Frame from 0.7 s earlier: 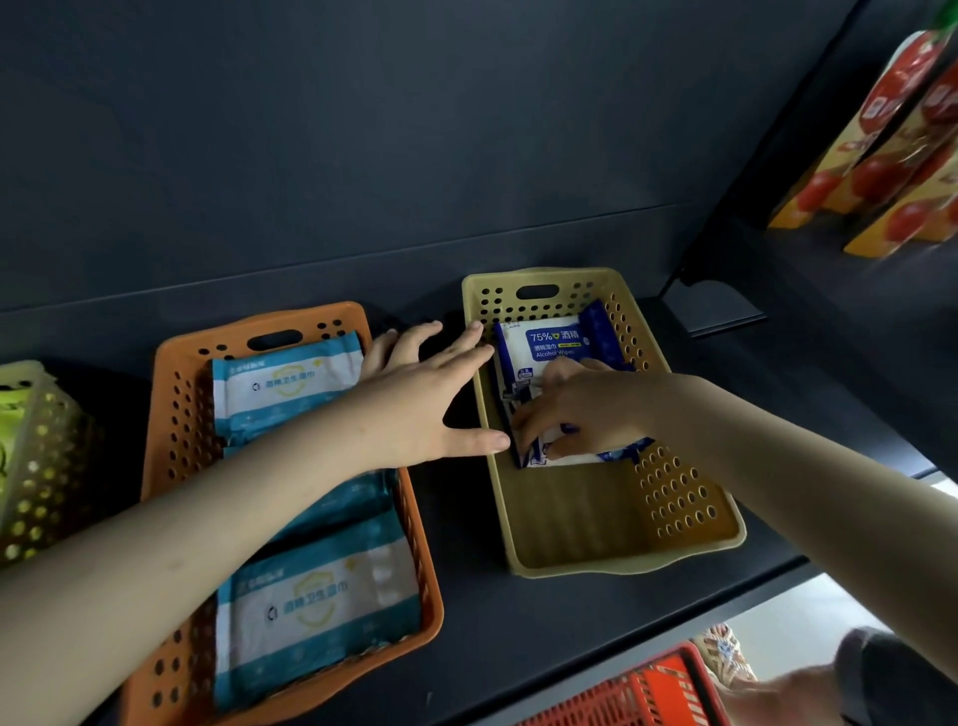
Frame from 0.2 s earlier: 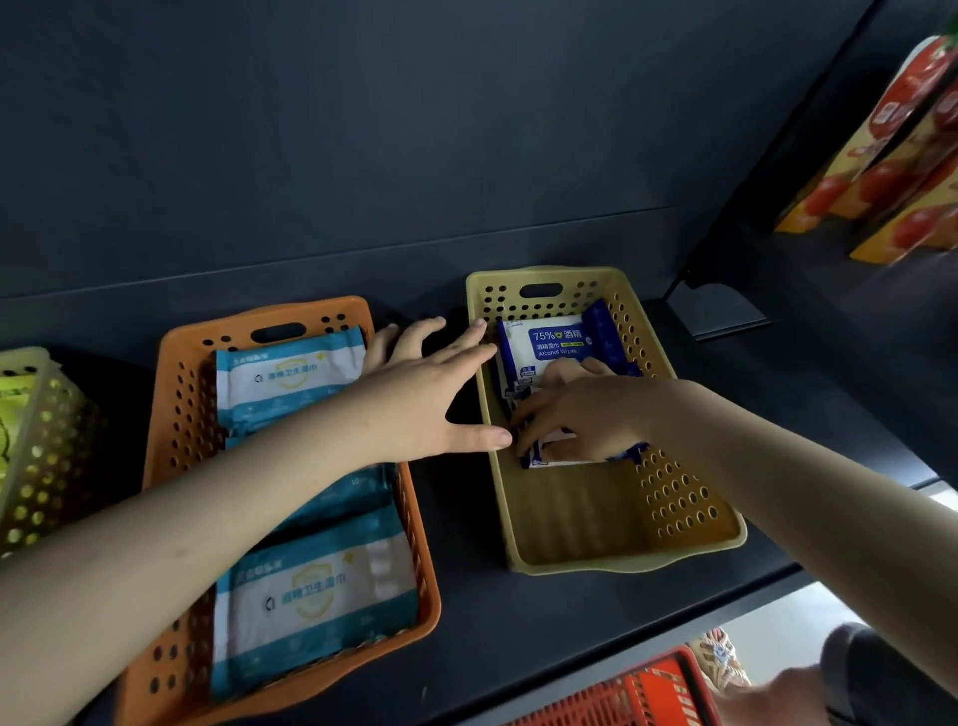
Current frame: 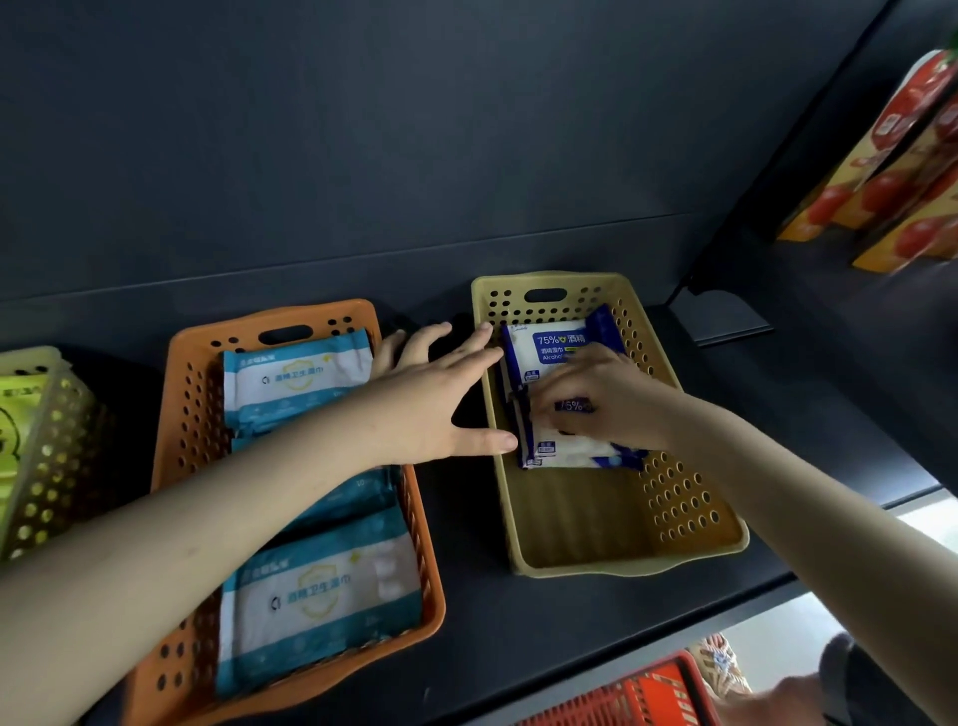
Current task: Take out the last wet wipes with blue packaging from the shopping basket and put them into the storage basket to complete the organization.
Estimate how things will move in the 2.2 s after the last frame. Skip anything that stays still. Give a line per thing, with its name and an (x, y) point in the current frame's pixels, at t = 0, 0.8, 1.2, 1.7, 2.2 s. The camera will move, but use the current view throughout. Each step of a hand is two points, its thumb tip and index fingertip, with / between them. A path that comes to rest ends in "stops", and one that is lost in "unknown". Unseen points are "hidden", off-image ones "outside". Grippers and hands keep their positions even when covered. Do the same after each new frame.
left hand: (519, 437)/(505, 343) (519, 436)/(507, 342) (520, 436)/(509, 341) (528, 434)/(492, 340) (427, 592)/(418, 452)
right hand: (541, 419)/(522, 416) (558, 449)/(546, 397) (562, 429)/(548, 382) (541, 382)/(533, 342) (478, 439)/(469, 373)

